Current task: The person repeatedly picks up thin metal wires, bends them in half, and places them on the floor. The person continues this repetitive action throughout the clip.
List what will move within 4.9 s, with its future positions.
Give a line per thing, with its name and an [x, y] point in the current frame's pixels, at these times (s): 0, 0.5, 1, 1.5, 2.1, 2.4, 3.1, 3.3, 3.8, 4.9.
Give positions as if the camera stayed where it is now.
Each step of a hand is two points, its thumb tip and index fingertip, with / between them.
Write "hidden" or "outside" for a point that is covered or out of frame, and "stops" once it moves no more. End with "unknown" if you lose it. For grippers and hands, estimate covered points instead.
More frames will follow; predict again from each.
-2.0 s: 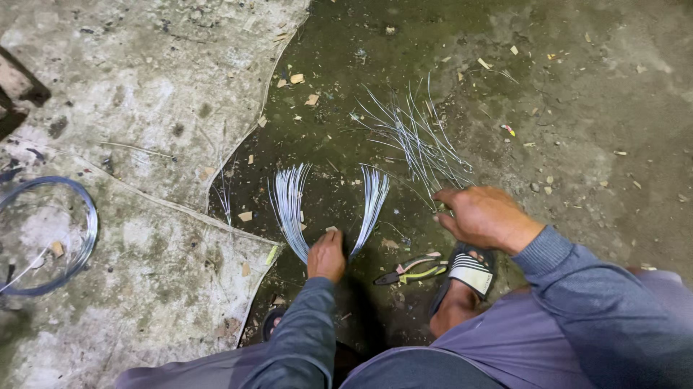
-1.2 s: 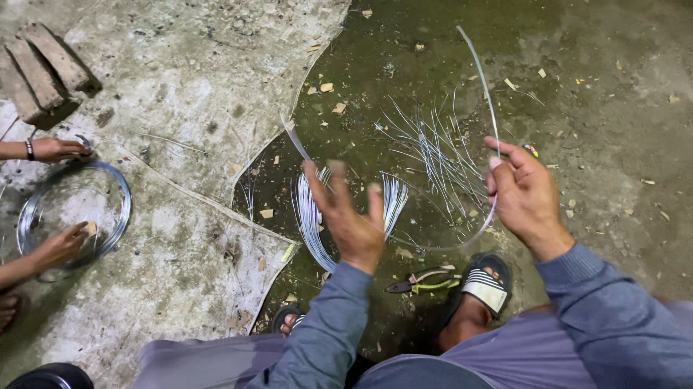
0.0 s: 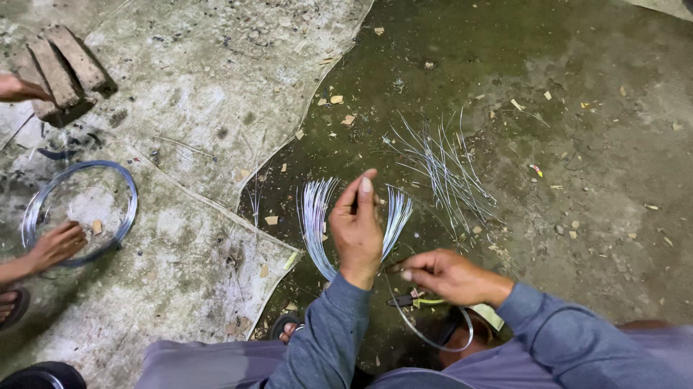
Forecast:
thin metal wire: [444, 348] [427, 196] [427, 202] [390, 232] [385, 215] [382, 221] [378, 171] [416, 183] [383, 175] [437, 212]
left hand: [368, 186]/[376, 174] [418, 204]/[419, 191] [421, 208]/[422, 198] [358, 182]/[370, 173] [246, 179]/[264, 176] [230, 187]/[243, 185] [415, 197]/[396, 186] [447, 215]/[437, 195] [439, 212]/[439, 208] [438, 233]/[437, 247]
right hand: [404, 277]/[400, 276] [437, 209]/[436, 186] [435, 213]/[432, 190] [400, 244]/[398, 234] [462, 229]/[467, 222] [464, 235]/[470, 226] [463, 200]/[465, 198] [456, 211]/[458, 207] [456, 221]/[445, 221] [454, 252]/[455, 242]

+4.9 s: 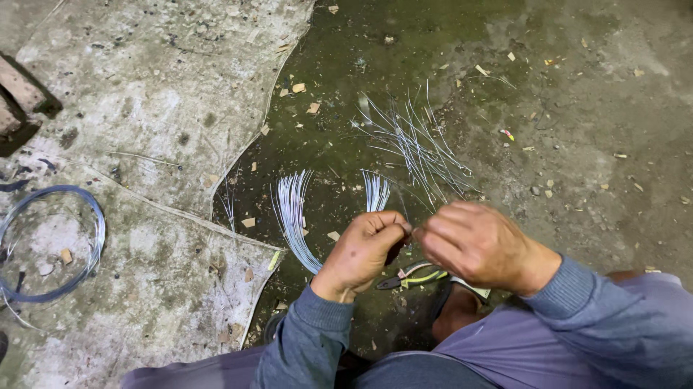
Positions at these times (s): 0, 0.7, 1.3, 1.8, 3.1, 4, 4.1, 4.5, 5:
thin metal wire: [403, 205] [416, 220] [404, 199] [413, 220] [408, 213] [557, 121] [529, 117] [490, 115] hidden
left hand: [406, 227]/[408, 241] [414, 224]/[408, 224] [411, 224]/[410, 236] [414, 222]/[405, 221] [398, 223]/[407, 209] [368, 241]/[369, 237] [346, 260]/[348, 258] [336, 275]/[337, 268] [336, 273]/[335, 276]
right hand: [424, 245]/[423, 235] [427, 222]/[422, 226] [431, 239]/[426, 221] [426, 221]/[422, 226] [425, 217]/[435, 225] [624, 87]/[646, 115] [593, 87]/[594, 106] [511, 120]/[504, 125] [493, 159]/[492, 157]

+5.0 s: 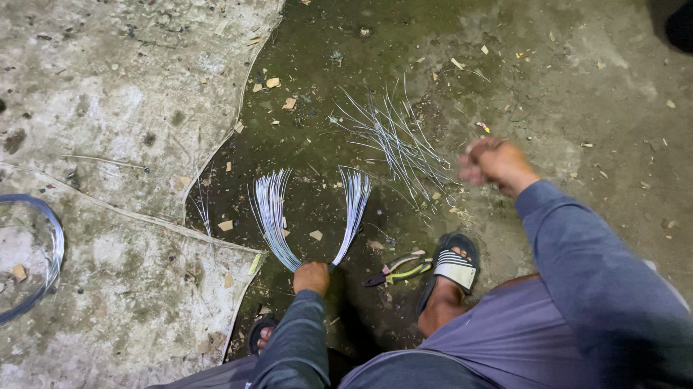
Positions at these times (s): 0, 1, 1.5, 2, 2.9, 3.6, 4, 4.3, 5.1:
thin metal wire: hidden hidden hidden [373, 164] [405, 245] [365, 284] [350, 188] [334, 205] [311, 228]
left hand: [321, 270]/[320, 274] [327, 253]/[326, 252] [330, 246]/[326, 240] [344, 202]/[346, 197] [238, 194]/[239, 176] [298, 188]/[302, 175] [346, 202]/[345, 193] [311, 189]/[320, 179] [197, 206]/[208, 195]
right hand: [475, 151]/[473, 148] [418, 219]/[422, 221] [423, 227]/[423, 221] [391, 205]/[388, 195] [414, 175]/[408, 151] [359, 250]/[353, 236] [364, 189]/[358, 170] [351, 220]/[343, 198] [368, 237]/[371, 226]

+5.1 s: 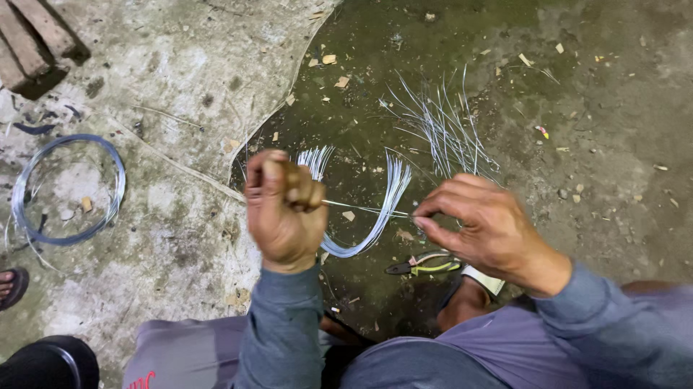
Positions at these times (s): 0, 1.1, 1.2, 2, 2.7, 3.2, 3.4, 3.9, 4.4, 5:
thin metal wire: [366, 209] [364, 183] [359, 147] [358, 161] [360, 170] [386, 164] [391, 172] [374, 148] [428, 198] [380, 141]
left hand: [266, 171]/[277, 162] [241, 163]/[241, 149] [318, 165]/[299, 166] [420, 200]/[420, 197] [423, 203]/[422, 206] [420, 208]/[417, 218] [423, 215]/[424, 230] [431, 216]/[428, 214] [430, 224]/[427, 241] [435, 219]/[431, 214]
right hand: [421, 227]/[425, 217] [451, 200]/[448, 197] [454, 188]/[453, 187] [435, 206]/[429, 208] [435, 203]/[433, 208] [436, 220]/[435, 208] [446, 233]/[440, 220] [451, 215]/[443, 217] [453, 250]/[446, 230] [454, 215]/[446, 219]

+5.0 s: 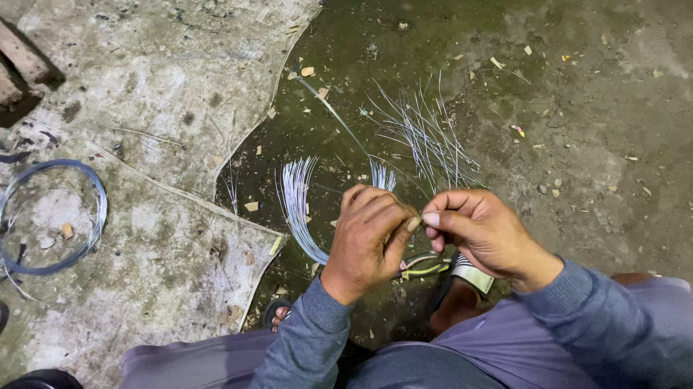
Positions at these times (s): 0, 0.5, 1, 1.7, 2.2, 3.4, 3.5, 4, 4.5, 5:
thin metal wire: [361, 148] [385, 159] [398, 174] [500, 175] [492, 164] hidden hidden hidden hidden hidden
thin metal wire: hidden hidden hidden hidden hidden hidden hidden hidden [393, 175] [425, 231]
left hand: [417, 222]/[412, 217] [415, 226]/[413, 237] [405, 216]/[410, 185] [397, 225]/[402, 214] [362, 238]/[365, 229] [340, 252]/[340, 253] [341, 250]/[340, 250] [347, 247]/[350, 243] [381, 206]/[376, 202] [304, 202]/[264, 183]
right hand: [436, 216]/[429, 221] [428, 229]/[431, 222] [427, 217]/[429, 206] [547, 153]/[545, 156] [519, 143]/[525, 151] [432, 237]/[421, 213] [429, 246]/[416, 222] [425, 242]/[414, 218] [405, 197]/[398, 203] [446, 178]/[446, 146]

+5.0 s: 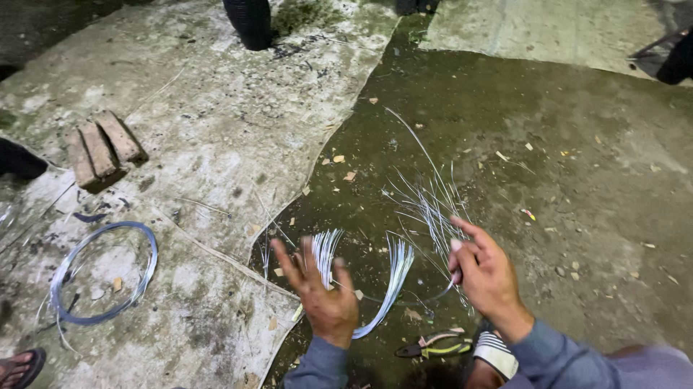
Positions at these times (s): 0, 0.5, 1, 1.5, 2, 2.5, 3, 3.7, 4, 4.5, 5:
thin metal wire: [439, 295] [435, 311] [391, 344] [382, 375] [392, 265] [394, 269] [367, 303] [358, 291] [363, 289] [371, 259] [368, 257]
left hand: [335, 261]/[308, 241] [271, 259]/[288, 245] [287, 251]/[298, 238] [328, 251]/[336, 243] [385, 269]/[389, 268] [386, 272]/[390, 270] [337, 255]/[347, 254] [233, 272]/[243, 273] [229, 274]/[240, 277] [265, 255]/[267, 248] [415, 293]/[409, 275]
right hand: [455, 248]/[454, 222] [476, 247]/[477, 226] [422, 297]/[415, 275] [396, 358]/[385, 358] [403, 278]/[400, 252] [403, 283]/[402, 253] [378, 315]/[375, 306] [431, 298]/[433, 288] [439, 296]/[443, 289] [441, 277]/[440, 278] [424, 289]/[424, 290]

